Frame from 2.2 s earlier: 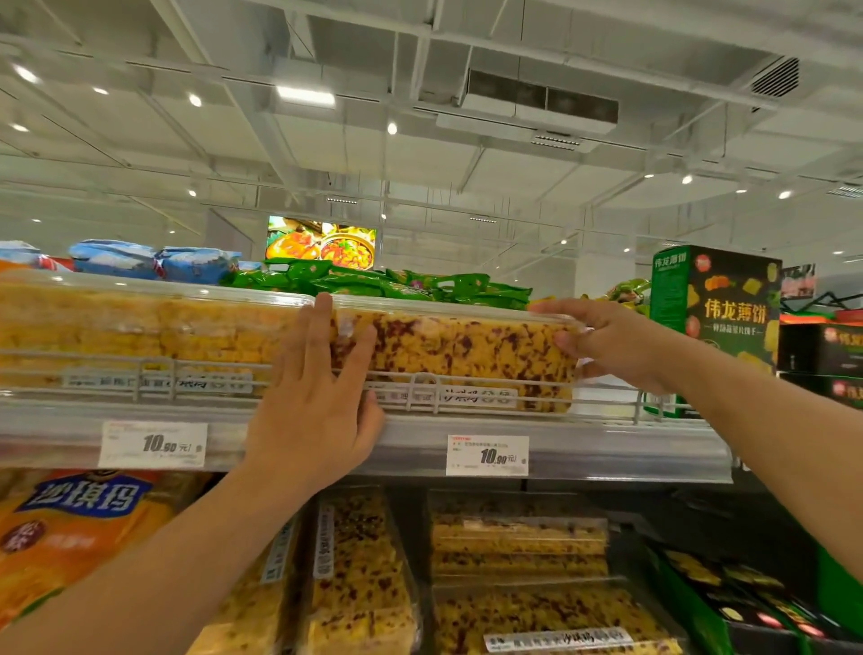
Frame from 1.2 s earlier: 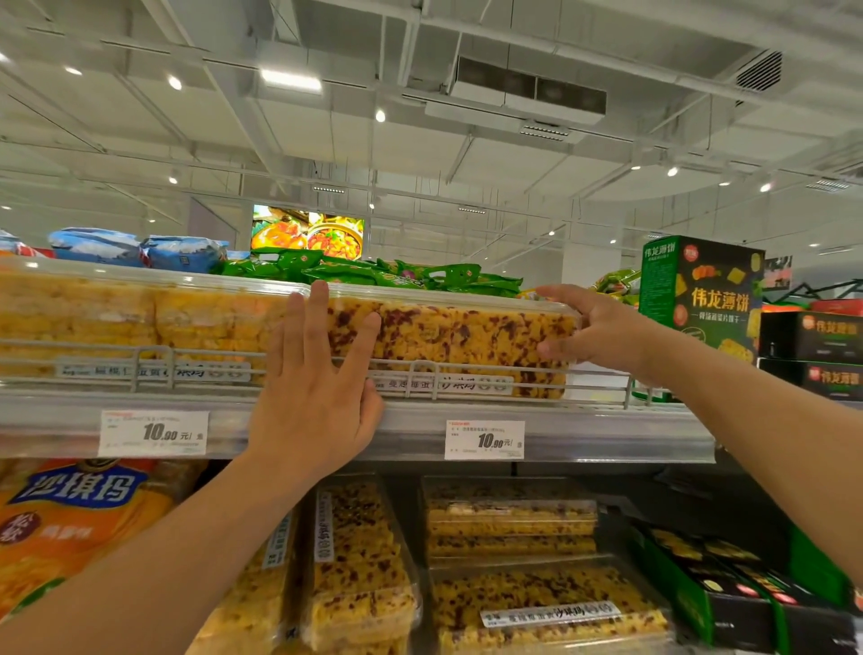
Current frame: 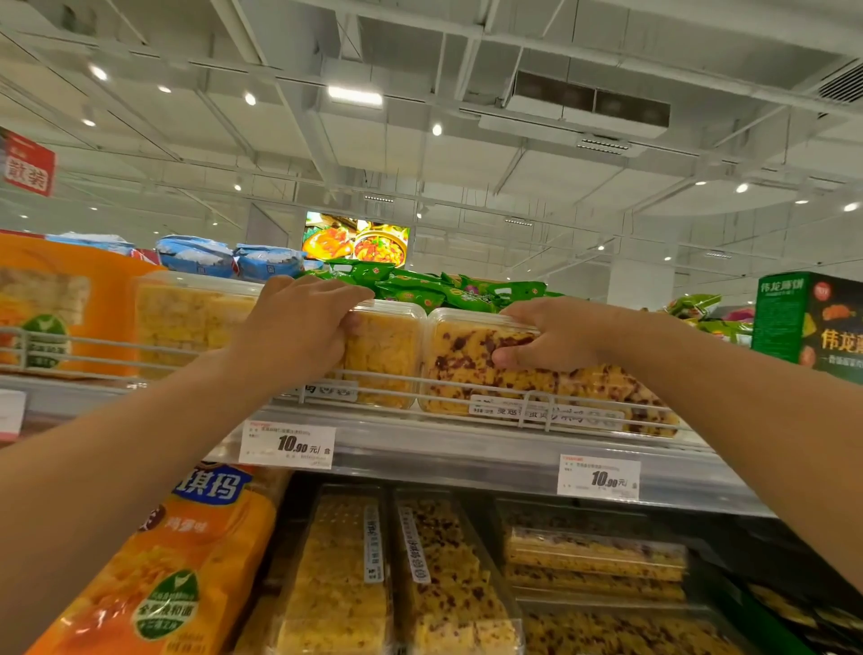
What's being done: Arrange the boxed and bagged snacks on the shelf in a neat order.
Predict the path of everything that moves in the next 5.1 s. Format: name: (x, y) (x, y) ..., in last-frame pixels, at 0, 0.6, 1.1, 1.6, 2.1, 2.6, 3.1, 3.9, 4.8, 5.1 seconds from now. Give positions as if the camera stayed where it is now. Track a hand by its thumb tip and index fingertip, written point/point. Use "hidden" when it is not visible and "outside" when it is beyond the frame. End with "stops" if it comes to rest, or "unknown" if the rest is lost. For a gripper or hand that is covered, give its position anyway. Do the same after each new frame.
clear box of plain yellow sachima: (276, 338) (299, 331) stops
clear box of cranberry sachima: (452, 574) (452, 574) (452, 574) (452, 574) (447, 583) (564, 595) (627, 590) (639, 604) (653, 607) (644, 613)
left hand: (351, 309)/(372, 284) (424, 406)/(427, 351) (416, 462)/(422, 413) (414, 475)/(425, 421) (398, 625)/(395, 593) (496, 594)/(474, 532) (546, 624)/(507, 550) outside/(524, 574) outside/(519, 567) outside/(534, 638)
right hand: (487, 354)/(494, 318) (488, 356)/(493, 294) (498, 488)/(487, 431) (500, 601)/(502, 585) (479, 601)/(489, 604) (664, 589)/(645, 552) (748, 600)/(730, 557) (766, 617)/(735, 558) (802, 633)/(738, 548) (722, 615)/(674, 544)

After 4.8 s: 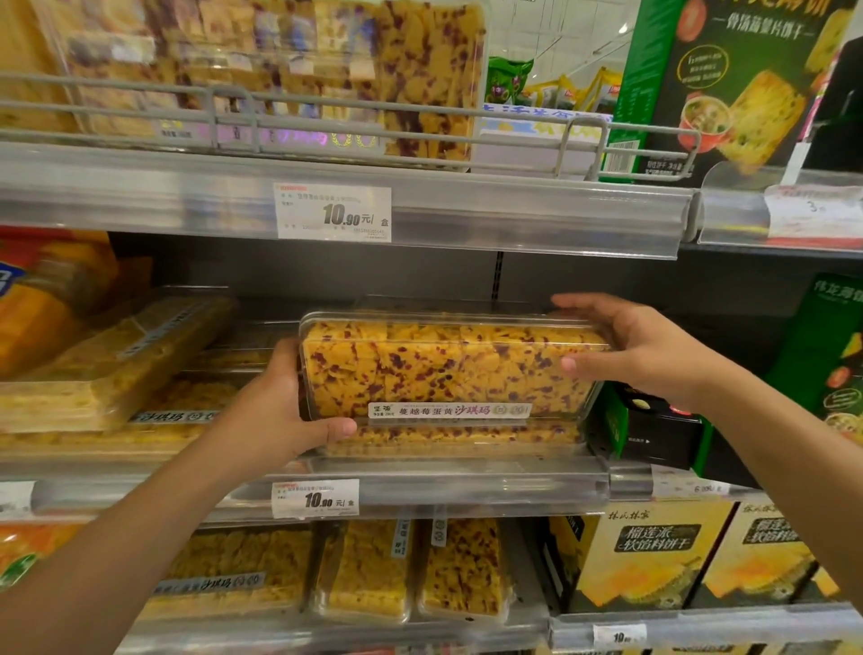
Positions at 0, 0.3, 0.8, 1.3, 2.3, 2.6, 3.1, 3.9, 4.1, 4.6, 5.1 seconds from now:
clear box of plain yellow sachima: (115, 359) (115, 359) (115, 359) (87, 371) (177, 344) (171, 352) (165, 355) (162, 349) stops
left hand: (357, 425)/(316, 340) (267, 421)/(257, 390) (9, 404)/(53, 447) outside/(4, 399) outside outside outside (21, 531)/(50, 471) (119, 573)/(163, 502) (177, 581)/(177, 506) (350, 590)/(344, 597)
right hand: (571, 373)/(549, 303) (451, 354)/(439, 292) (56, 418)/(51, 341) outside (208, 334)/(208, 287) (184, 352)/(186, 295) (197, 356)/(190, 293) (190, 474)/(173, 440) (330, 556)/(308, 501) (395, 591)/(370, 513) outside/(384, 601)

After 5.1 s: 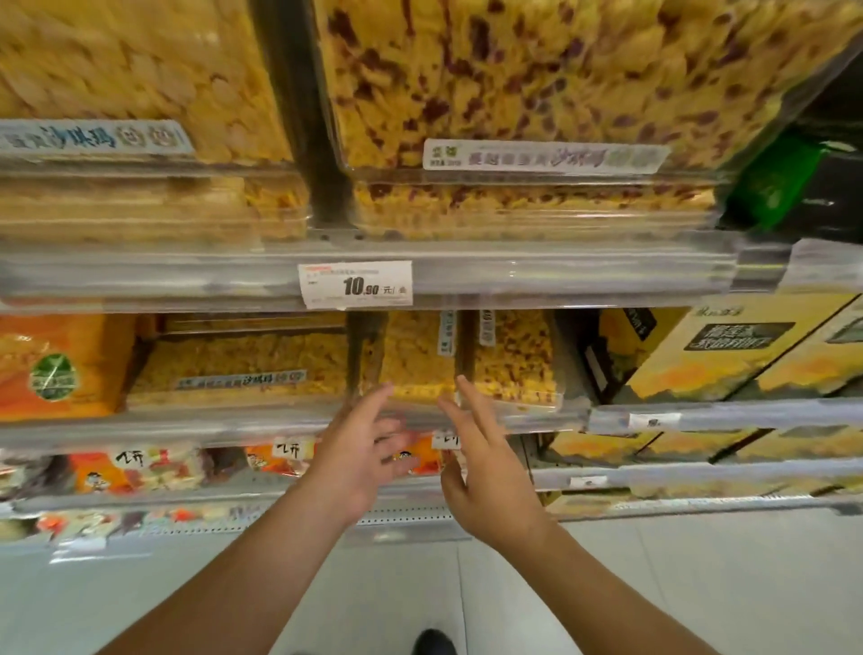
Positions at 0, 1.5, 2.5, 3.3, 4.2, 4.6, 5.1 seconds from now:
clear box of plain yellow sachima: (419, 354) (221, 341) (205, 346) (191, 345) (190, 356) stops
left hand: (399, 383)/(390, 390) (93, 367)/(88, 340) (113, 371)/(97, 326) (111, 372)/(94, 326) (412, 411)/(428, 390) (513, 416)/(493, 358) (438, 346)/(428, 316)
right hand: (446, 460)/(436, 393) (325, 338)/(350, 321) (328, 346)/(335, 321) (304, 347)/(339, 309) (539, 369)/(581, 374) (522, 375)/(541, 383) (587, 384)/(587, 336)

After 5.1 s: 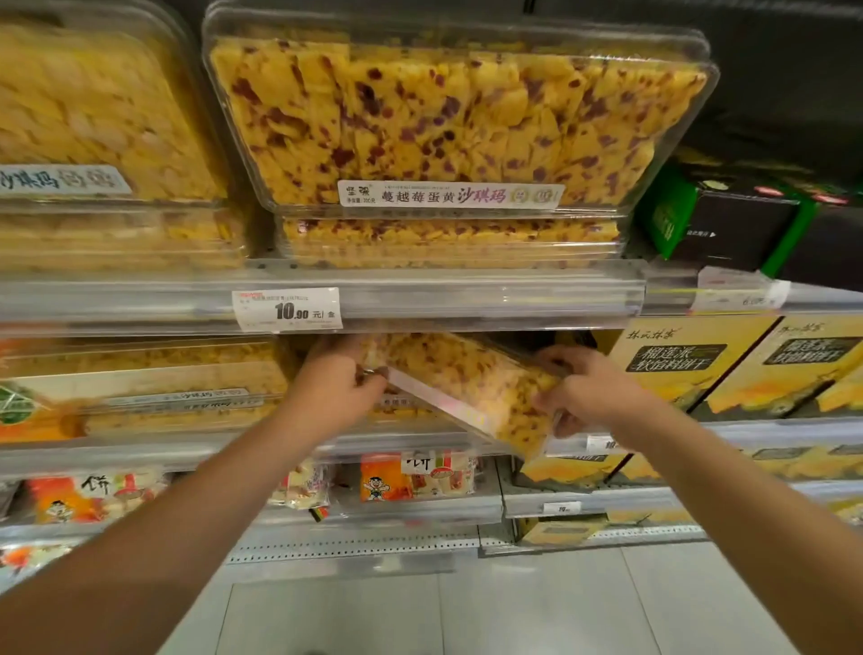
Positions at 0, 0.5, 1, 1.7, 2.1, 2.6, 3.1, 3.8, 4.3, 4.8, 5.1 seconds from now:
clear box of cranberry sachima: (461, 385) (448, 373) (411, 370) (410, 374) (394, 377) stops
slim black cracker box: (823, 230) (823, 230) (823, 230) (823, 230) (823, 230) (823, 230) (823, 230) (815, 215) outside hidden hidden
left hand: (385, 369)/(377, 340) (350, 369)/(366, 323) (312, 363)/(328, 322) (326, 374)/(334, 314) (424, 426)/(456, 383) (588, 374)/(642, 299) (587, 368)/(607, 297) (589, 371)/(619, 293) outside unknown
right hand: (529, 405)/(533, 359) (545, 382)/(533, 341) (522, 366)/(516, 352) (523, 365)/(509, 336) (540, 397)/(547, 331) (795, 406)/(817, 336) (812, 297)/(829, 232) (803, 276)/(847, 179) outside unknown

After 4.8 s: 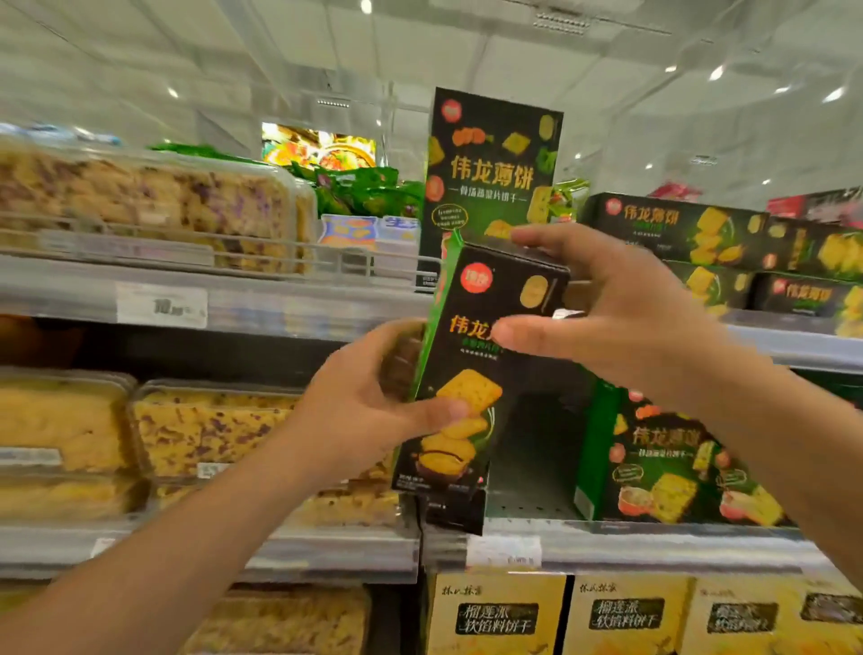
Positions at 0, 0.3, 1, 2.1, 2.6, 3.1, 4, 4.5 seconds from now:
slim black cracker box: (475, 371) (396, 70) (330, 180) stops
slim black cracker box: (456, 511) (456, 511) (456, 511) (459, 471) (412, 347) (398, 113) (402, 139) (403, 132)
left hand: (471, 413)/(451, 335) (324, 290)/(309, 214) (306, 307)/(291, 235) (302, 303)/(289, 235) (314, 271)/(304, 241) stops
right hand: (500, 338)/(503, 220) outside (329, 119)/(345, 106) (449, 561)/(439, 483) (408, 300)/(387, 244) outside (392, 9)/(384, 11) (396, 7)/(388, 15)

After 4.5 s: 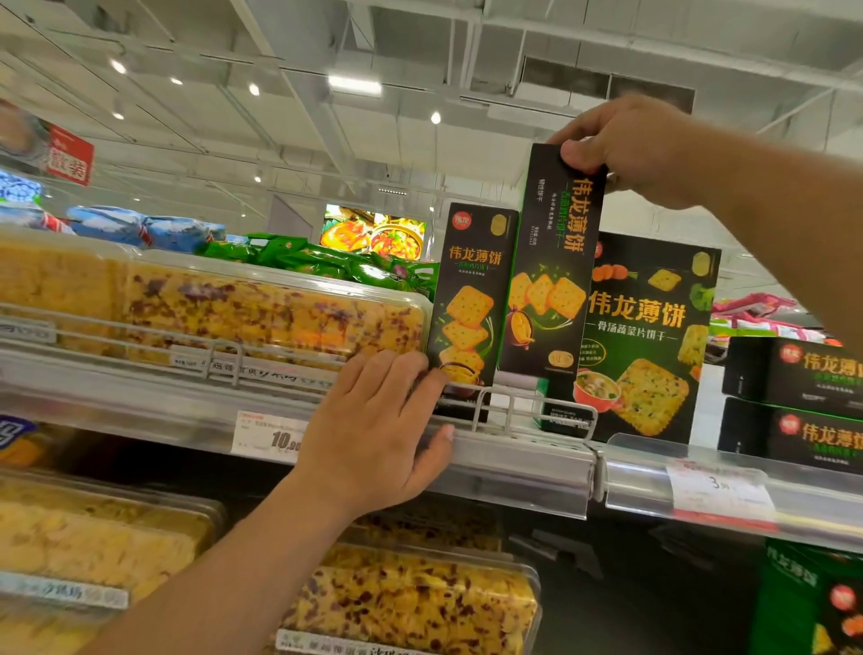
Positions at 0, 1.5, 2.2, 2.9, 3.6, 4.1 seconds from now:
slim black cracker box: (552, 263) (543, 318) stops
large green and black cracker box: (645, 335) (645, 335) (712, 295) outside outside outside
left hand: (445, 415)/(430, 371) (443, 417)/(426, 373) (442, 419)/(425, 372) (627, 453)/(627, 407) (650, 462)/(642, 413) (651, 462)/(643, 412)
right hand: (559, 149)/(547, 154) (593, 257)/(580, 216) (699, 246)/(710, 211) outside (730, 619)/(696, 527) (699, 573)/(667, 497)

